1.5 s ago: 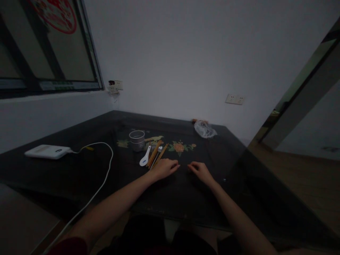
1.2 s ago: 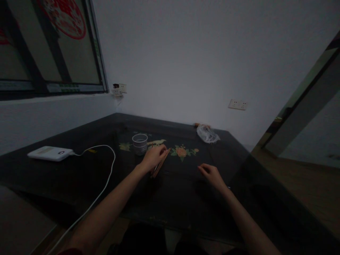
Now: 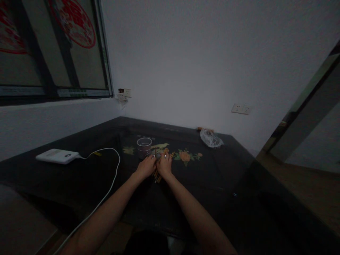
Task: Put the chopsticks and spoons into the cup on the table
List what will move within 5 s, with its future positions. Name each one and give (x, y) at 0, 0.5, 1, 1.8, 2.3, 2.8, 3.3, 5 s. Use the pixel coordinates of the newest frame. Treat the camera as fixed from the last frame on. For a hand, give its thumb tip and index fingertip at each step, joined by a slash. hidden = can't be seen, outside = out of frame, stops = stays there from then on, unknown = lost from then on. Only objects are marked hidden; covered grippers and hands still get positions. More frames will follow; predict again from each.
pair of wooden chopsticks: hidden hidden hidden (202, 178) (211, 184) (213, 186) (213, 186) (218, 183)
pair of wooden chopsticks: (159, 166) (161, 166) (165, 166) (193, 176) (201, 179) (201, 180) (201, 180) (201, 168)
bunch of white, metal and wooden spoons: (157, 164) (159, 163) (162, 163) (192, 175) (199, 179) (201, 181) (202, 182) (202, 184)
left hand: (156, 164)/(158, 161) (156, 165)/(162, 159) (158, 168)/(163, 161) (189, 181)/(193, 173) (196, 183)/(199, 167) (198, 183)/(200, 170) (197, 182)/(201, 170) unknown
right hand: (159, 161)/(161, 154) (158, 162)/(159, 154) (161, 164)/(162, 156) (191, 176)/(189, 165) (198, 177)/(196, 166) (198, 178)/(197, 167) (199, 176)/(196, 167) (157, 158)/(158, 149)

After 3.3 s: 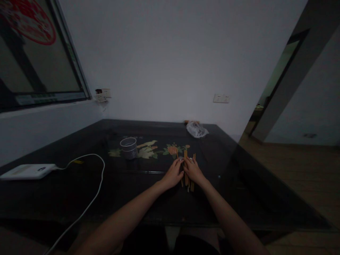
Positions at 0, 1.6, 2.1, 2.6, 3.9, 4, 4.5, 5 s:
translucent plastic cup: (129, 148) (129, 148) (130, 148) (146, 150) (167, 160) stops
pair of wooden chopsticks: (193, 173) (186, 169) stops
bunch of white, metal and wooden spoons: (183, 171) (171, 173) stops
right hand: (185, 166)/(182, 159) (142, 156)/(143, 147) (132, 160)/(137, 146) (150, 161)/(151, 147) (173, 169)/(174, 156) stops

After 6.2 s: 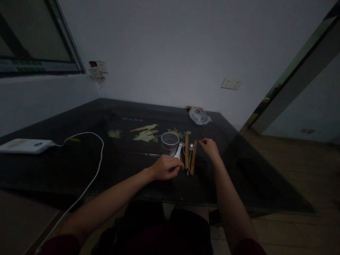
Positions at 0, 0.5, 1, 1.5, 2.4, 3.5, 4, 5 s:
pair of wooden chopsticks: (193, 157) (193, 157) (197, 158) (199, 159) (201, 145) (204, 139) stops
left hand: (179, 169)/(184, 170) (188, 179)/(195, 176) (188, 181)/(196, 176) (187, 182)/(197, 176) (188, 179)/(196, 174) (187, 176)/(194, 173) (187, 175)/(194, 173) (173, 151)/(164, 132)
right hand: (199, 141)/(199, 143) (194, 150)/(197, 149) (196, 151)/(198, 147) (196, 150)/(199, 145) (199, 139)/(203, 136) (201, 136)/(202, 132) (201, 136)/(201, 133) (203, 135)/(204, 133)

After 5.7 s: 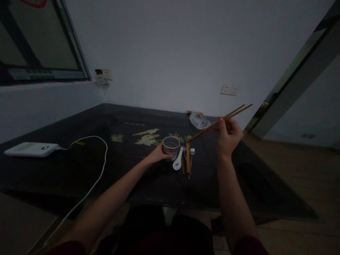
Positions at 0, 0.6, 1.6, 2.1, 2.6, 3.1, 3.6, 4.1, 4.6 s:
pair of wooden chopsticks: (219, 123) (177, 129) (171, 131) stops
left hand: (174, 157)/(171, 142) (173, 157)/(170, 142) (173, 157)/(170, 142) (173, 157)/(170, 141) (173, 156)/(170, 140) (167, 142)/(160, 125) (193, 158)/(196, 153) (194, 156)/(192, 152) (192, 158)/(188, 156)
right hand: (220, 120)/(218, 120) (176, 124)/(176, 124) (170, 130)/(171, 130) (179, 132)/(177, 133) (193, 144)/(191, 146) (194, 147)/(192, 148) (194, 150)/(194, 151) stops

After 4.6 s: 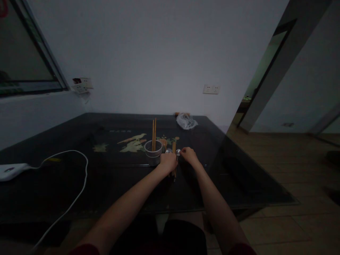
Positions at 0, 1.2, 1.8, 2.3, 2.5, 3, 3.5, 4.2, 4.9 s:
pair of wooden chopsticks: (174, 157) (175, 157) (174, 157) (174, 157) (175, 157) (175, 157) (176, 156) (172, 149) (158, 155)
left hand: (177, 160)/(174, 158) (177, 162)/(176, 161) (173, 159)/(173, 161) (173, 160)/(173, 160) (173, 159)/(173, 160) (173, 159)/(173, 160) (175, 158)/(173, 158) (171, 159)/(169, 162) (153, 148)/(155, 147)
right hand: (180, 152)/(181, 153) (180, 152)/(181, 153) (180, 152)/(180, 153) (180, 152)/(180, 153) (180, 152)/(180, 153) (180, 152)/(180, 153) (179, 149)/(180, 153) (170, 147)/(172, 148) (155, 157)/(158, 157)

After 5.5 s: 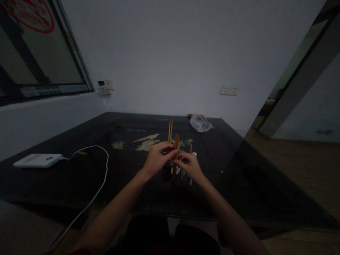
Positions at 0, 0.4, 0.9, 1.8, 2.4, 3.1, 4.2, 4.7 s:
pair of wooden chopsticks: (176, 157) (176, 158) (166, 145) (165, 128) (166, 133) stops
left hand: (177, 151)/(177, 150) (177, 152)/(176, 152) (166, 137)/(166, 136) (165, 118)/(165, 119) (168, 126)/(167, 128) (168, 130)/(167, 132) (155, 142)/(157, 141) (165, 159)/(165, 161)
right hand: (172, 161)/(172, 162) (171, 162)/(172, 163) (178, 156)/(175, 156) (167, 159)/(172, 142) (166, 160)/(170, 144) (166, 160)/(170, 143) (168, 161)/(171, 143) (186, 150)/(186, 151)

